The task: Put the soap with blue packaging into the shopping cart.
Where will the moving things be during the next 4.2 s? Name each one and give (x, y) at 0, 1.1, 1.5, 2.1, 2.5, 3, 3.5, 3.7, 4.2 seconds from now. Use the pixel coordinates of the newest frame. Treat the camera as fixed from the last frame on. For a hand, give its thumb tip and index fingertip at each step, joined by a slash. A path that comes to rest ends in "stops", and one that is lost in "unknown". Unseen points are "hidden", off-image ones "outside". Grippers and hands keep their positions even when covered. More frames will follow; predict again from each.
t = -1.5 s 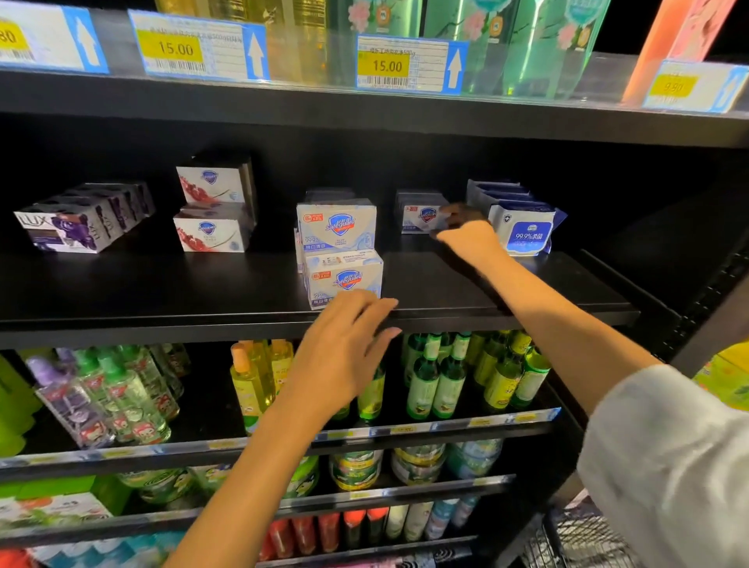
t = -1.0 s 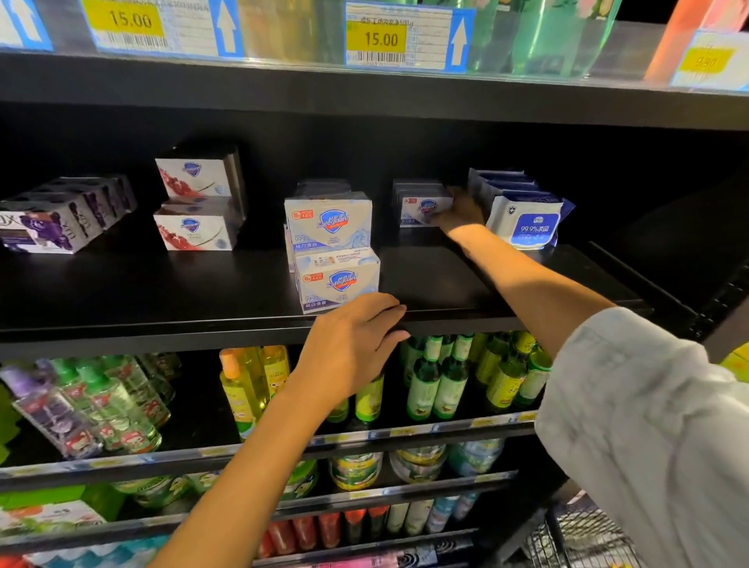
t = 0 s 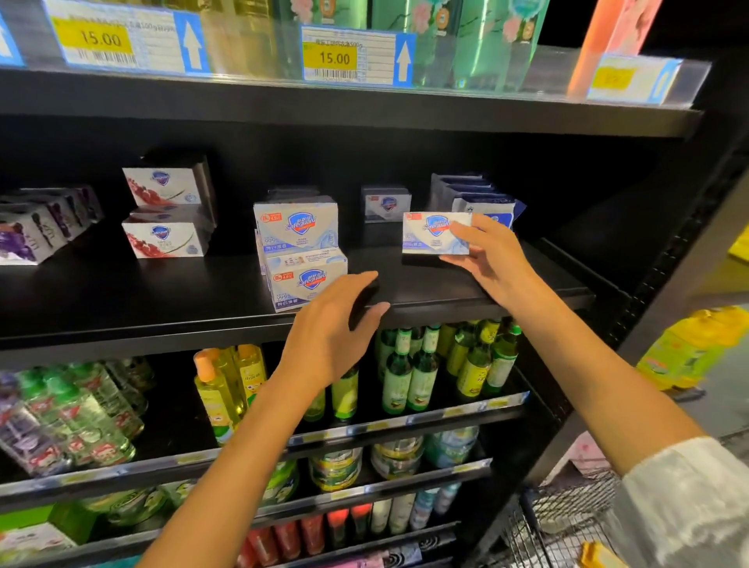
white and blue Safeguard soap box: (437, 233) (427, 243) (431, 242) (430, 247) (435, 243) (433, 247) stops
left hand: (383, 304)/(374, 270) (410, 236)/(411, 235) (410, 235)/(406, 232) (406, 248)/(401, 229) (411, 247)/(403, 230) (414, 245)/(409, 233) (419, 239)/(417, 239) (418, 246)/(416, 241) (415, 249)/(409, 231)
right hand: (450, 231)/(449, 229) (451, 229)/(440, 227) (448, 242)/(442, 234) (449, 234)/(443, 227) (448, 248)/(450, 227) (460, 222)/(448, 222) (450, 236)/(449, 230) stops

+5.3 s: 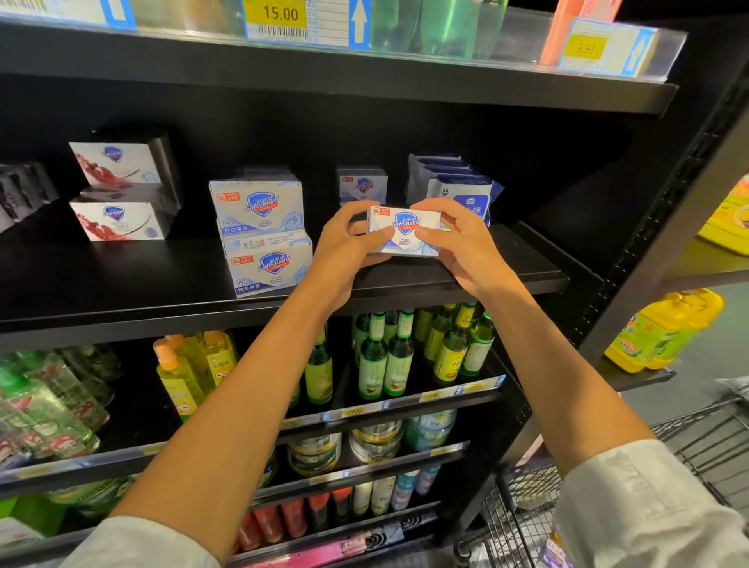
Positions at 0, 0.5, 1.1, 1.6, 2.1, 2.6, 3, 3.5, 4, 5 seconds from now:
white and blue Safeguard soap box: (404, 231) (398, 231) (293, 226) (264, 217) stops
white and blue Safeguard soap box: (363, 186) (363, 186) (363, 186) (363, 186) (363, 186) (363, 186) (363, 186) (353, 188) (366, 200) (413, 225)
left hand: (392, 234)/(378, 209) (386, 232)/(371, 202) (280, 232)/(262, 192) (247, 226)/(222, 190) (249, 229)/(219, 188) (334, 287)/(331, 267) (392, 299)/(378, 259) (393, 301)/(378, 260) (395, 298)/(376, 265) (384, 220)/(383, 215)
right hand: (415, 231)/(414, 211) (434, 239)/(429, 228) (404, 281)/(398, 260) (405, 280)/(400, 262) (404, 278)/(399, 262) (397, 235)/(394, 229) (372, 197)/(381, 185) (362, 194)/(374, 176) (377, 196)/(380, 194) (435, 204)/(431, 204)

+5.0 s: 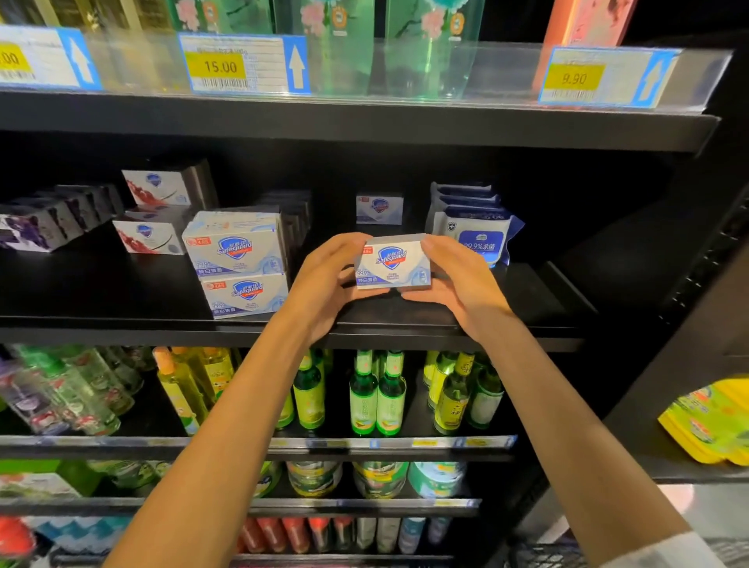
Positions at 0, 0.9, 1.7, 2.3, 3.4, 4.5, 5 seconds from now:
white and blue Safeguard soap box: (393, 262) (390, 262) (397, 263) (397, 262) (393, 267) (333, 263) (333, 263)
left hand: (366, 254)/(371, 248) (366, 259)/(370, 248) (370, 249)/(373, 249) (371, 254)/(371, 242) (379, 269)/(373, 244) (359, 338)/(347, 318) (370, 335)/(359, 301)
right hand: (421, 242)/(418, 240) (410, 260)/(415, 234) (410, 275)/(423, 240) (415, 260)/(414, 250) (410, 268)/(415, 241) (349, 260)/(346, 237) (374, 210)/(392, 192)

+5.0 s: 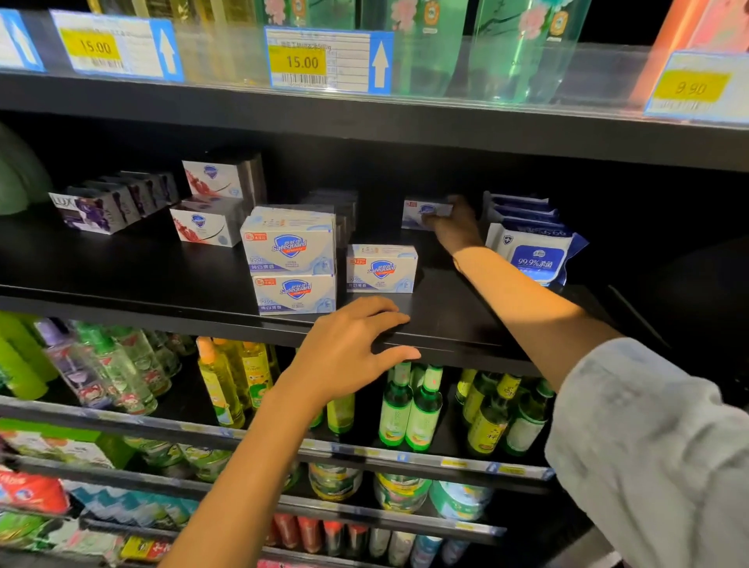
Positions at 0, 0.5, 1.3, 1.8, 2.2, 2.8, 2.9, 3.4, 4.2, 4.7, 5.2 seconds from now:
white and blue Safeguard soap box: (427, 214) (421, 214) (436, 244) (481, 285) (485, 293) (476, 293) (476, 293) (478, 298) (479, 297) (477, 301) (478, 294)
left hand: (417, 348)/(404, 311) (417, 344)/(404, 315) (421, 347)/(409, 312) (436, 320)/(422, 286) (445, 270)/(442, 266) (432, 279)/(434, 280) (434, 282)/(438, 274) (434, 282)/(435, 267) (439, 279)/(437, 263) (437, 282)/(439, 273) (439, 280)/(445, 274)
right hand: (422, 217)/(442, 199) (419, 222)/(441, 205) (441, 238)/(460, 227) (483, 282)/(488, 264) (482, 293)/(487, 266) (493, 269)/(482, 266) (490, 276)/(478, 272) (481, 297)/(483, 260) (485, 296)/(487, 268) (499, 266)/(484, 264) (494, 282)/(488, 274)

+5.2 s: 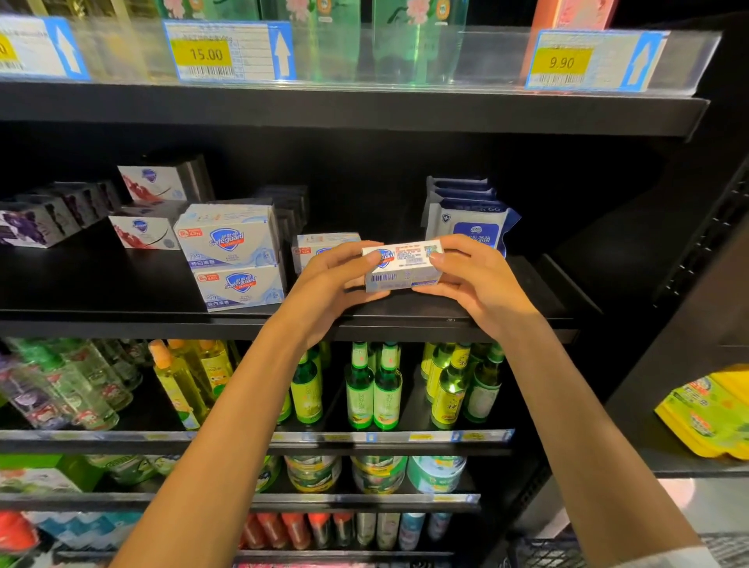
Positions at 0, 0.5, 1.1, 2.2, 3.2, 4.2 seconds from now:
white and blue Safeguard soap box: (403, 265) (404, 268) (400, 267) (383, 240) (370, 203) (366, 192)
left hand: (377, 259)/(385, 254) (380, 272)/(381, 252) (383, 270)/(377, 242) (372, 328)/(370, 292) (368, 328)/(364, 300) (310, 290)/(311, 290)
right hand: (430, 257)/(426, 251) (435, 248)/(427, 237) (425, 268)/(428, 236) (395, 243)/(409, 222) (378, 211)/(395, 194) (355, 204)/(350, 214)

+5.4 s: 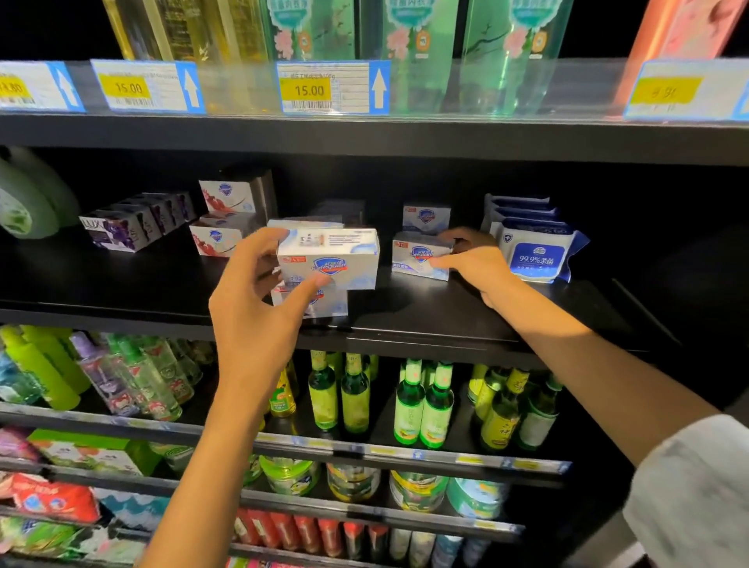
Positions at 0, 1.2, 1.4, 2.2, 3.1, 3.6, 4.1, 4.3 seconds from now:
white and blue Safeguard soap box: (329, 260) (423, 290) (423, 291) (437, 266) (426, 232) stops
white and blue Safeguard soap box: (421, 255) (427, 223) (428, 224) (429, 216) stops
left hand: (325, 275)/(288, 236) (414, 304)/(391, 268) (413, 306)/(392, 269) (427, 274)/(405, 247) (418, 242)/(401, 226) (426, 248)/(415, 232) (328, 310)/(314, 300) (307, 305)/(259, 270)
right hand: (433, 263)/(439, 241) (437, 231)/(452, 217) (434, 236)/(454, 216) (464, 329)/(468, 292) (462, 333)/(465, 293) (464, 316)/(465, 294) (365, 251)/(367, 224) (329, 252)/(335, 218)

